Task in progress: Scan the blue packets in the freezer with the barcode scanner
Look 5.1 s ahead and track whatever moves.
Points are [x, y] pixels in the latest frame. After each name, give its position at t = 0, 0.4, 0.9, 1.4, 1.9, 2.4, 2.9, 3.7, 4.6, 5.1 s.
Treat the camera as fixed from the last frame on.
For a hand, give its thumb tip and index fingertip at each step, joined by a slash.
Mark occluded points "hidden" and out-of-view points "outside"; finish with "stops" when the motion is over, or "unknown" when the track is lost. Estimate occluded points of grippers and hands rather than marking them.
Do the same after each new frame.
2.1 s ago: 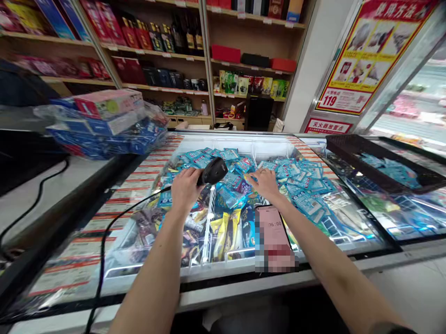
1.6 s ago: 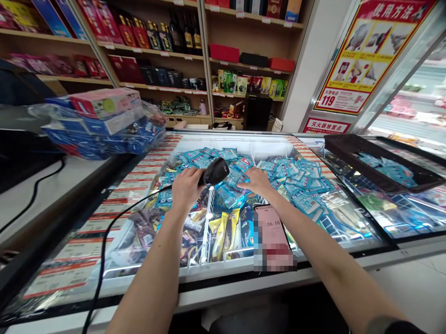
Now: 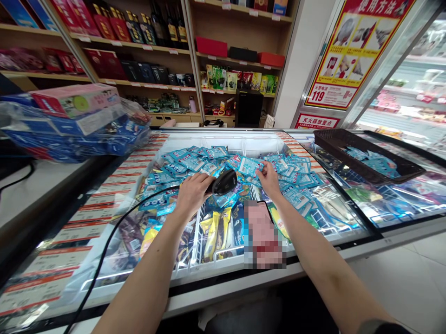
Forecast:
black corded barcode scanner: [222, 183] [222, 183] [223, 183] [221, 182] [218, 181] [212, 177] [208, 177] [197, 177] [193, 175] [192, 175]
small blue packet: [249, 167] [249, 167] [249, 167] [261, 167] [264, 171] hidden hidden hidden hidden hidden
left hand: [212, 192]/[216, 180] [213, 192]/[216, 180] [213, 191]/[216, 180] [211, 191]/[215, 180] [209, 190]/[212, 179] [203, 187]/[205, 175] [198, 186]/[200, 174] [186, 186]/[190, 174] [182, 184]/[186, 173] [181, 184]/[186, 174]
right hand: [258, 170]/[260, 164] [258, 171]/[260, 164] [258, 170]/[260, 164] [267, 168]/[269, 163] [260, 172]/[262, 169] [265, 169]/[267, 165] [252, 176]/[254, 170] [217, 171]/[220, 157] [210, 178]/[211, 168] [214, 175]/[216, 162]

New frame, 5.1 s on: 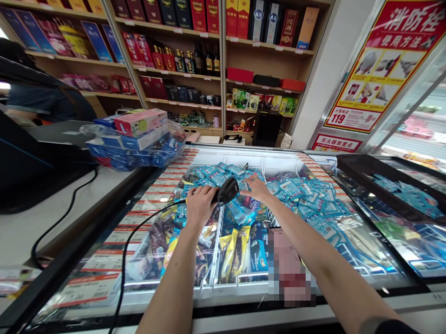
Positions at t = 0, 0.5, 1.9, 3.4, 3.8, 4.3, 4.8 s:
black corded barcode scanner: [226, 192] [226, 192] [263, 195] [257, 196] [246, 192] [238, 194] [233, 192]
small blue packet: [244, 185] [245, 182] [281, 183] [297, 182] [306, 186] hidden hidden
left hand: [216, 200]/[220, 190] [216, 200]/[220, 191] [253, 201]/[257, 191] [248, 203]/[252, 192] [238, 200]/[241, 190] [229, 202]/[233, 192] [222, 201]/[225, 191]
right hand: [241, 193]/[244, 180] [242, 190]/[247, 177] [287, 189]/[287, 185] [302, 188]/[307, 178] [305, 188]/[306, 180] [280, 193]/[277, 186] [263, 190]/[258, 181]

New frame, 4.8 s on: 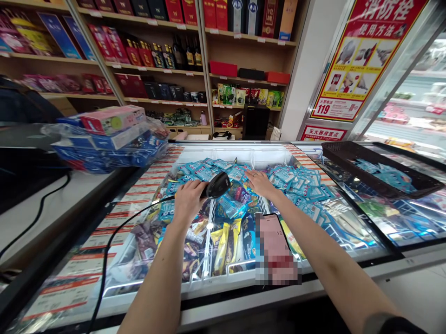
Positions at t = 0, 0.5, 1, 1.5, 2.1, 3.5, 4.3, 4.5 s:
black corded barcode scanner: [217, 186] [216, 186] [217, 186] [221, 187] [227, 190] [230, 190] [226, 190] [226, 190]
small blue packet: [240, 173] [237, 178] [241, 175] [253, 171] [259, 173] [261, 172] [285, 172] [286, 173]
left hand: [207, 196]/[209, 185] [207, 195]/[209, 185] [209, 195]/[210, 186] [211, 197]/[213, 186] [218, 198]/[221, 187] [221, 199]/[224, 188] [216, 198]/[219, 188] [216, 199]/[219, 188]
right hand: [249, 182]/[244, 173] [243, 179]/[243, 176] [242, 181]/[247, 170] [258, 177]/[260, 176] [262, 179]/[266, 181] [264, 178]/[268, 178] [295, 175]/[299, 169] [288, 174]/[290, 166]

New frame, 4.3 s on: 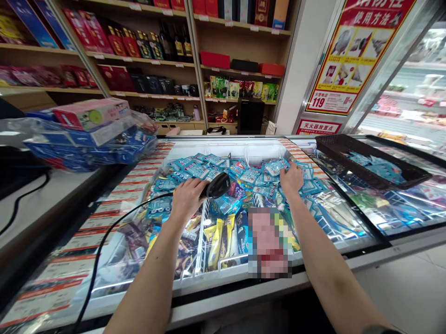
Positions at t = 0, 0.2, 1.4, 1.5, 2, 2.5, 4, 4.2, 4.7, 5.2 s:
black corded barcode scanner: [216, 186] [216, 187] [212, 186] [209, 182] [181, 189] [178, 191] [189, 192] [192, 192] stops
left hand: [206, 195]/[209, 184] [206, 195]/[209, 184] [202, 194]/[206, 183] [199, 193]/[202, 182] [170, 201]/[171, 190] [166, 203]/[168, 191] [178, 203]/[180, 192] [182, 203]/[183, 192] stops
right hand: [286, 169]/[291, 163] [280, 168]/[282, 160] [267, 172]/[271, 168] [267, 171]/[271, 167] [250, 177]/[247, 174] [239, 179]/[236, 177] [219, 178]/[223, 177] [219, 181]/[224, 180] stops

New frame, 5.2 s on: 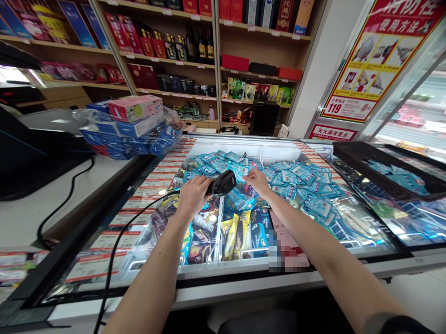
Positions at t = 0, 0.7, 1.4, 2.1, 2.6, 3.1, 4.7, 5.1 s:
black corded barcode scanner: [222, 184] [224, 184] [222, 186] [221, 186] [221, 186] [221, 184] [237, 177] [238, 180]
small blue packet: [240, 173] [242, 173] [281, 175] hidden hidden hidden hidden hidden
small blue packet: hidden hidden hidden [238, 172] [242, 174] hidden [255, 168] [255, 168]
left hand: [212, 193]/[215, 182] [214, 194]/[216, 182] [213, 193]/[217, 180] [211, 192]/[214, 183] [212, 191]/[214, 183] [212, 192]/[213, 183] [229, 184]/[232, 174] [228, 188]/[232, 178]
right hand: [243, 177]/[248, 178] [244, 178]/[250, 178] [286, 175]/[286, 172] [236, 173]/[242, 169] [240, 183]/[245, 171] unknown

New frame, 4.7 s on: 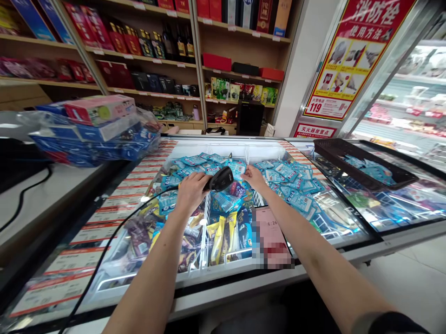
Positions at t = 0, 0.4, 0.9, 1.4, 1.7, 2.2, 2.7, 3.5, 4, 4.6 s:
black corded barcode scanner: [220, 180] [220, 183] [221, 182] [221, 184] [221, 183] [211, 183] [201, 183] [204, 184] [211, 186] [216, 187]
small blue packet: [238, 170] [238, 170] [237, 170] [237, 169] [251, 166] [286, 173] hidden hidden hidden hidden
left hand: [210, 188]/[213, 178] [210, 191]/[213, 181] [211, 191]/[213, 181] [212, 192]/[214, 182] [211, 192]/[214, 181] [202, 191]/[206, 179] [190, 191]/[193, 180] [194, 193]/[198, 183] [200, 195]/[203, 184] [205, 197]/[208, 186]
right hand: [241, 175]/[245, 174] [241, 176]/[246, 175] [241, 176]/[246, 175] [243, 174]/[245, 168] [259, 167]/[261, 160] [290, 169]/[289, 167] [237, 178]/[236, 175] [231, 179]/[235, 171] [246, 175]/[248, 174] [245, 176]/[248, 174]

